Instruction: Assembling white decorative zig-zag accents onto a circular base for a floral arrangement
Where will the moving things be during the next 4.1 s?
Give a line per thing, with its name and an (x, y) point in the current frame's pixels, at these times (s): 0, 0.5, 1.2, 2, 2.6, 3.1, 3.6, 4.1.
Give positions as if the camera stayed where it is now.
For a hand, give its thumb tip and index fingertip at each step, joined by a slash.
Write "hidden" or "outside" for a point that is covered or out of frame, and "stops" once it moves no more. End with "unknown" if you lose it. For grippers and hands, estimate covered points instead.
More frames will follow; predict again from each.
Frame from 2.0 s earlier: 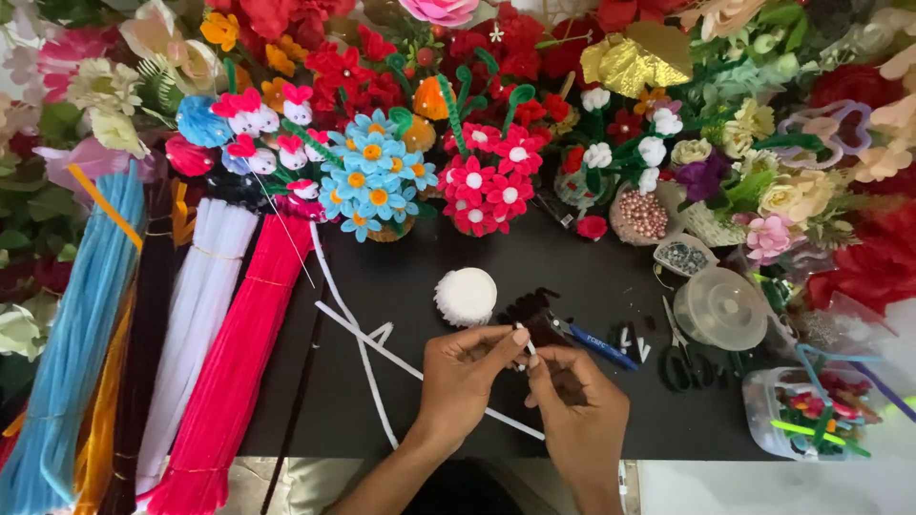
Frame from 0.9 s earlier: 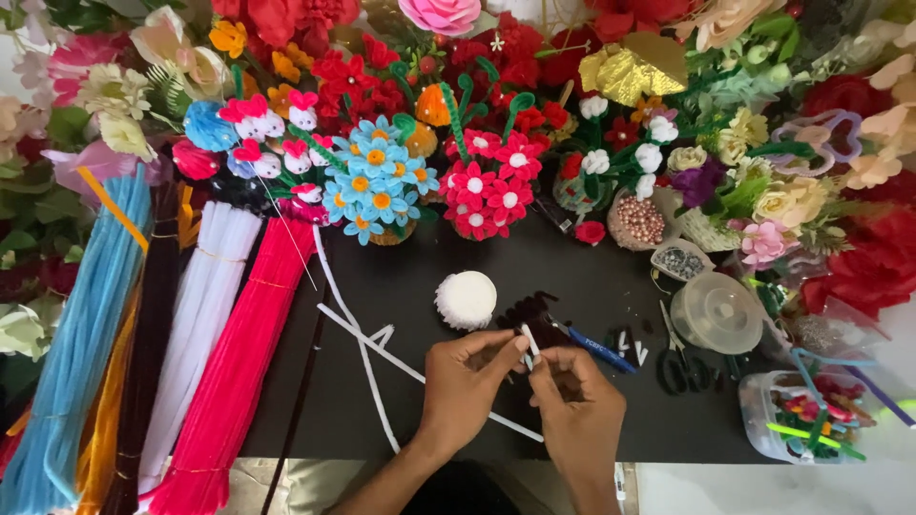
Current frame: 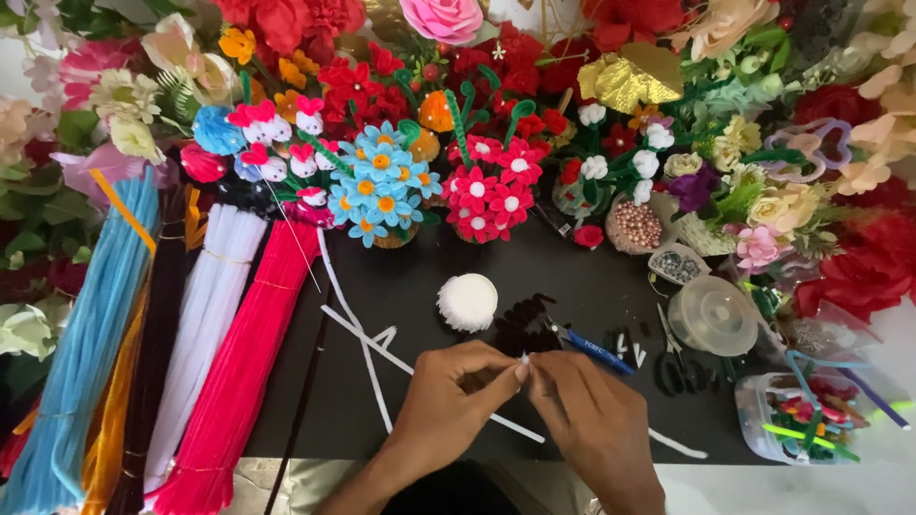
white pipe cleaner: (525, 363) (523, 365) (508, 356) (505, 358) (520, 383) (502, 374) (497, 363) (505, 344)
left hand: (526, 371)/(530, 377) (518, 367)/(524, 370) (505, 341)/(515, 348) (507, 348)/(512, 354) (503, 387)/(507, 400) (500, 383)/(501, 390) (493, 370)/(500, 378) (490, 345)/(503, 346)
right hand: (530, 373)/(537, 365) (538, 378)/(536, 363) (516, 386)/(514, 357) (506, 391)/(502, 375) (505, 403)/(515, 385) (522, 387)/(507, 376) (508, 380)/(505, 360) (520, 372)/(515, 354)

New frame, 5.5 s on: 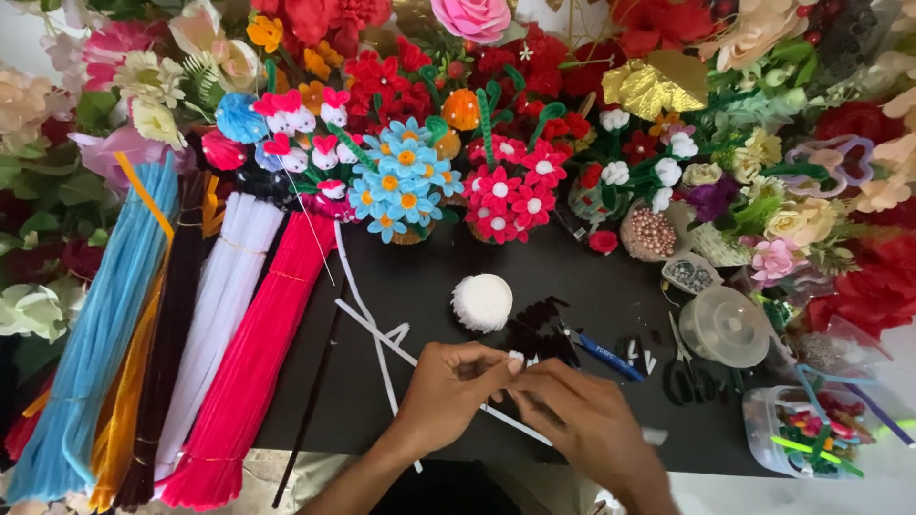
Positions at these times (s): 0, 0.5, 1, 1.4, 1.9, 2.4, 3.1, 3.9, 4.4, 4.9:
white pipe cleaner: (517, 359) (522, 381) (515, 369) (515, 356) (513, 346) (514, 329) (510, 328) (509, 332) (518, 357) (511, 367)
left hand: (520, 363)/(524, 368) (520, 388)/(514, 411) (519, 380)/(517, 395) (519, 369)/(519, 374) (518, 356)/(524, 359) (510, 338)/(513, 354) (516, 337)/(522, 349) (515, 338)/(519, 360) (523, 365)/(525, 375) (516, 376)/(506, 403)
right hand: (515, 402)/(513, 388) (526, 403)/(532, 390) (541, 387)/(524, 363) (538, 370)/(524, 353) (528, 364)/(524, 345) (536, 348)/(536, 329) (520, 371)/(520, 338) (515, 375)/(514, 362) (522, 389)/(539, 377) (524, 391)/(531, 377)

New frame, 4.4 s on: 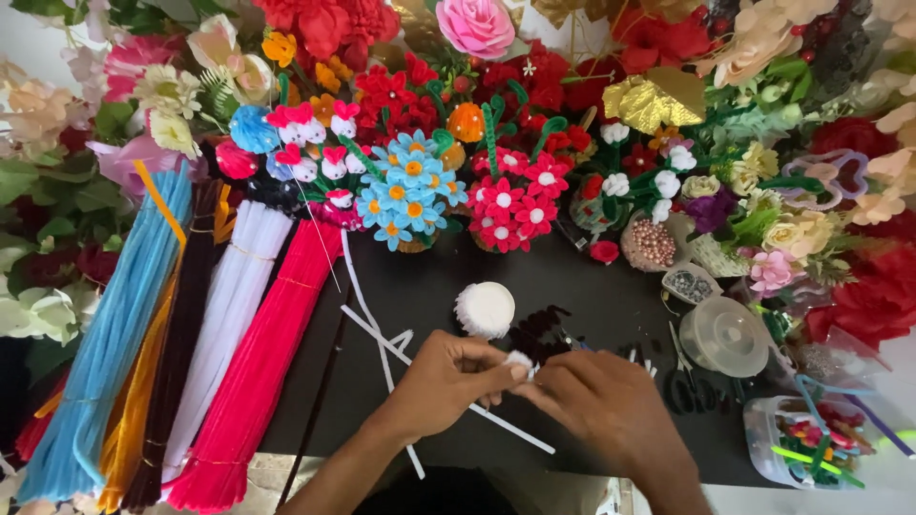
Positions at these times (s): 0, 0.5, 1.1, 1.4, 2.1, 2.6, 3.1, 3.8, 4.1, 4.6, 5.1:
white pipe cleaner: (520, 363) (512, 373) (512, 360) (514, 360) (511, 341) (504, 341) (504, 345) (516, 383) (514, 384) (508, 384) (521, 375)
left hand: (524, 370)/(526, 381) (518, 382)/(507, 408) (516, 370)/(517, 388) (521, 367)/(516, 392) (516, 350)/(518, 376) (513, 347)/(509, 380) (514, 352)/(507, 386) (523, 392)/(508, 419) (518, 397)/(509, 419) (522, 402)/(516, 416) (498, 379)/(504, 396)
right hand: (523, 395)/(540, 383) (526, 396)/(533, 383) (534, 377)/(531, 363) (534, 373)/(533, 365) (522, 383)/(523, 356) (519, 387)/(520, 360) (518, 388)/(516, 380) (525, 411)/(532, 394) (529, 410)/(535, 394) (541, 395)/(525, 383) (559, 371)/(550, 351)

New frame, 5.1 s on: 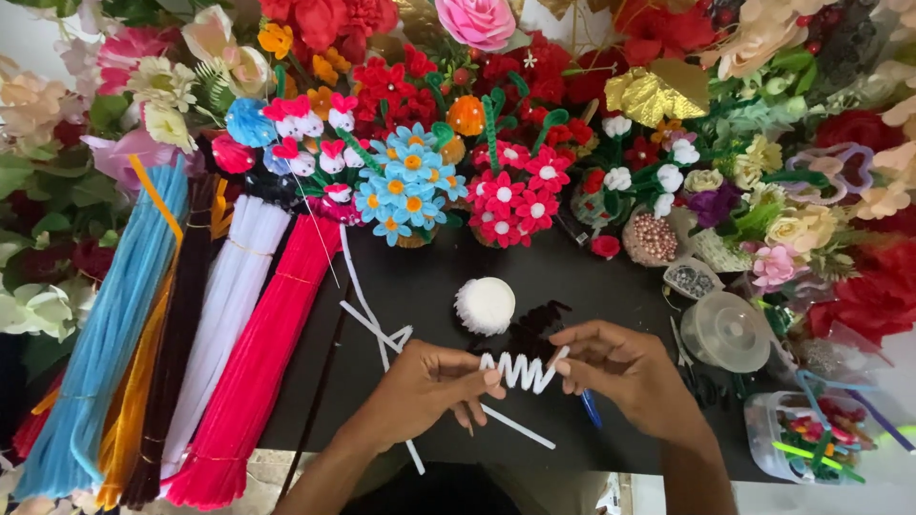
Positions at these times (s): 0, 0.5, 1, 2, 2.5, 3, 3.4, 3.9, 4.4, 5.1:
white pipe cleaner: (522, 370) (527, 365) (566, 367) stops
white pipe cleaner: (399, 349) (399, 349) (399, 349) (397, 369) (455, 415) (526, 386) (517, 427) (523, 387) (532, 392) (522, 354)
small V-shaped white pipe cleaner piece: (404, 333) (404, 333) (404, 333) (404, 333) (404, 333) (413, 338) (416, 334) (492, 389) (515, 391) (508, 355)
left hand: (499, 375)/(505, 392) (466, 355)/(475, 348) (407, 347)/(407, 327) (401, 368)/(396, 361) (472, 410)/(471, 408) (421, 355)/(413, 333) (403, 357)/(411, 333) (493, 401)/(494, 415) (517, 403)/(520, 427) (506, 368)/(512, 361)
right hand: (561, 367)/(552, 346) (567, 372)/(559, 354) (608, 370)/(596, 354) (429, 383)/(433, 386) (471, 400)/(469, 381) (527, 401)/(517, 379) (514, 445)/(499, 440) (527, 399)/(504, 408) (531, 389)/(518, 423) (526, 364)/(512, 372)

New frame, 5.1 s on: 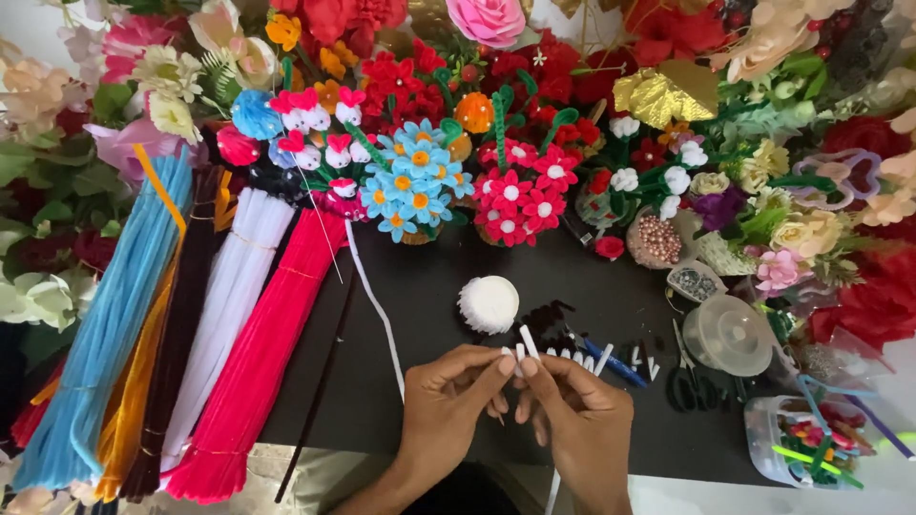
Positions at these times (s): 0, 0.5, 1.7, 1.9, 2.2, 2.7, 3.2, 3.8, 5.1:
white pipe cleaner: (532, 353) (516, 354) (506, 351) (504, 352) (506, 354) (504, 355) (499, 355) (497, 356) (508, 365)
small V-shaped white pipe cleaner piece: (512, 353) (506, 347) (500, 342) (498, 342) (497, 343) (497, 344) (491, 346) (480, 346) (454, 329)
left hand: (508, 366)/(514, 360) (501, 352)/(510, 349) (495, 341)/(499, 330) (488, 337)/(493, 329) (490, 341)/(492, 333) (490, 347)/(490, 335) (484, 347)/(484, 338) (488, 354)/(483, 335) (501, 372)/(506, 371)
right hand: (528, 363)/(514, 370) (520, 380)/(517, 366) (516, 368)/(509, 358) (513, 368)/(512, 350) (513, 369)/(513, 352) (509, 367)/(507, 357) (505, 367)/(503, 360) (501, 366)/(496, 366) (511, 374)/(512, 365)

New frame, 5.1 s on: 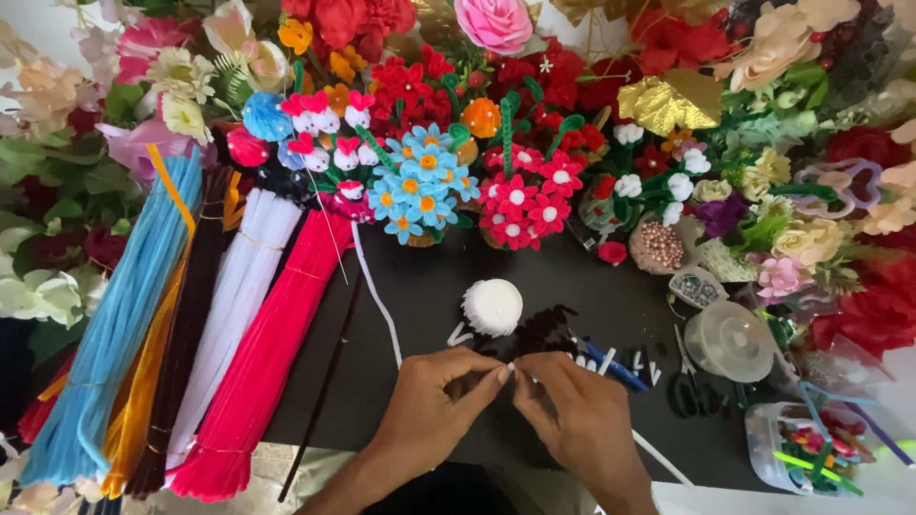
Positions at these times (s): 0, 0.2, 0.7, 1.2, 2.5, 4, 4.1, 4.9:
white pipe cleaner: (512, 368) (514, 365) (518, 349) (508, 354) (504, 365) (512, 367) (512, 364) (515, 344)
left hand: (506, 375)/(511, 374) (516, 366)/(517, 382) (514, 352)/(522, 358) (508, 349)/(516, 346) (507, 353)/(513, 363) (511, 370)/(515, 381) (510, 366)/(513, 386) (505, 345)/(512, 351)
right hand: (515, 377)/(517, 368) (518, 377)/(520, 358) (529, 372)/(524, 352) (520, 380)/(512, 350) (512, 395)/(508, 376) (527, 386)/(520, 368) (526, 384)/(521, 368) (527, 371)/(527, 349)

